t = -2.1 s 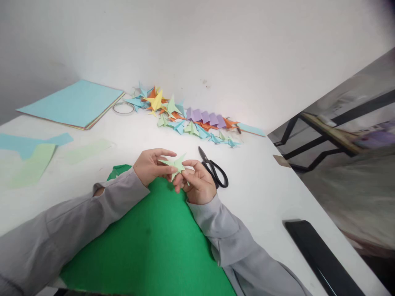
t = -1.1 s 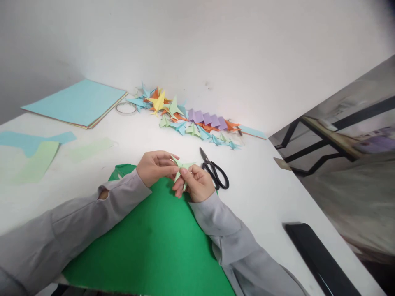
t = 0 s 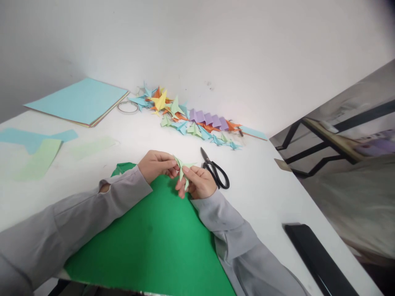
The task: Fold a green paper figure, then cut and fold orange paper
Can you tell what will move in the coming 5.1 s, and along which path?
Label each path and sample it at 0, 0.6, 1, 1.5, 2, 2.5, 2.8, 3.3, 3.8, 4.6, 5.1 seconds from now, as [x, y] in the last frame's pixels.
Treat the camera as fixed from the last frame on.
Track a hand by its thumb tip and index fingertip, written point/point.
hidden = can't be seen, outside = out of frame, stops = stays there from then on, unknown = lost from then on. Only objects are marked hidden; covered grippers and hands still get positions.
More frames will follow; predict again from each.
light green origami star: [183, 170] [183, 170] [182, 171] [182, 172] [182, 171] [182, 171] [182, 172] [184, 174] [184, 168] [184, 162] [182, 171]
left hand: [183, 164]/[179, 168] [182, 163]/[177, 169] [180, 164]/[177, 169] [181, 165]/[177, 170] [185, 166]/[177, 170] [186, 165]/[178, 170] [185, 164]/[177, 170] [182, 161]/[181, 160] [184, 160]/[183, 170] [183, 164]/[187, 160] [186, 173]/[182, 173]
right hand: [182, 166]/[182, 180] [181, 167]/[178, 184] [178, 170]/[185, 181] [179, 171]/[181, 184] [176, 173]/[173, 184] [177, 172]/[174, 184] [178, 172]/[175, 184] [183, 170]/[180, 188] [183, 167]/[176, 171] [181, 169]/[174, 165] [187, 172]/[192, 169]

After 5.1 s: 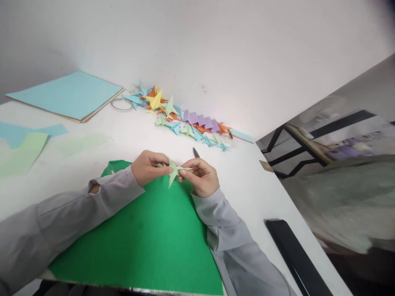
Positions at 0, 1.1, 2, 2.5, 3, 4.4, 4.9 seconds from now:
right hand: [179, 171]/[184, 168] [175, 171]/[175, 174] [174, 171]/[179, 169] [183, 166]/[179, 168] [178, 169]/[178, 170] [176, 170]/[176, 176] [180, 169]/[178, 175]

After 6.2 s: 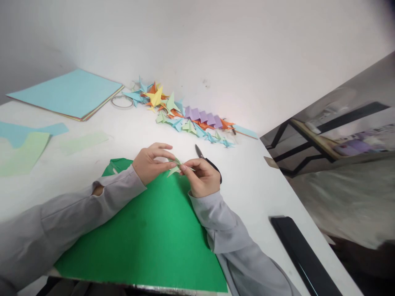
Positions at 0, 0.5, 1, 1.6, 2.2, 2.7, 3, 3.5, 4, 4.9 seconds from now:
left hand: [178, 165]/[175, 158] [180, 168]/[171, 155] [180, 167]/[171, 159] [180, 167]/[172, 160] [182, 172]/[174, 165] [181, 173]/[174, 163] [180, 174]/[176, 160] [181, 167]/[174, 165] [178, 151]/[174, 161] [186, 171]/[176, 181]
right hand: [181, 165]/[183, 167] [180, 168]/[181, 170] [179, 167]/[186, 165] [176, 169]/[180, 172] [180, 172]/[179, 173] [181, 165]/[180, 175] [180, 166]/[179, 175] [179, 164]/[177, 172] [181, 161]/[182, 172] [181, 166]/[179, 176]

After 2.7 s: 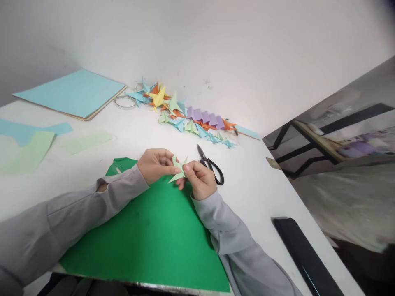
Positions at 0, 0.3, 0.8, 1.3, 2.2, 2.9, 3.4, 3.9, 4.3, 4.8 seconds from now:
left hand: [184, 173]/[177, 163] [183, 174]/[179, 159] [184, 167]/[177, 165] [182, 151]/[177, 161] [189, 171]/[179, 180] [189, 170]/[177, 176] [187, 167]/[175, 176] [189, 169]/[175, 180] [191, 171]/[176, 185] [190, 169]/[176, 186]
right hand: [184, 165]/[183, 175] [183, 166]/[181, 175] [181, 164]/[180, 172] [183, 161]/[185, 172] [184, 166]/[182, 175] [183, 165]/[183, 178] [176, 172]/[176, 181] [178, 176]/[180, 183] stops

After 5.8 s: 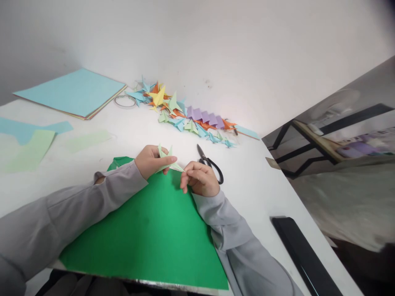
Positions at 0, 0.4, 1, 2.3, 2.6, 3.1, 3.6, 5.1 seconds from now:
light green origami star: [170, 162] [170, 162] [169, 162] [175, 164] [177, 177] [180, 166] [175, 168] [179, 163]
left hand: [180, 159]/[166, 168] [181, 160]/[168, 170] [183, 162]/[168, 169] [183, 164]/[174, 160] [182, 177]/[177, 172] [183, 169]/[173, 153] [182, 168]/[167, 155] [184, 163]/[177, 162]
right hand: [186, 172]/[184, 176] [182, 169]/[181, 177] [182, 167]/[182, 175] [172, 178]/[174, 175] [182, 164]/[184, 166] [196, 155]/[195, 160] [177, 173]/[171, 162] [182, 162]/[182, 163]

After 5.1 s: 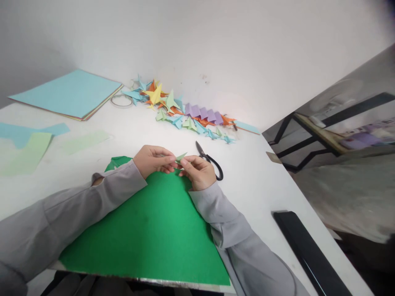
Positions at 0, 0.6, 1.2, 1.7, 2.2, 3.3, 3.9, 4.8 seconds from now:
right hand: [180, 160]/[181, 161] [179, 161]/[180, 164] [177, 164]/[184, 159] [179, 164]/[183, 155] [180, 161]/[186, 153] [181, 161]/[186, 156] [180, 162]/[182, 160] [177, 166]/[182, 166]

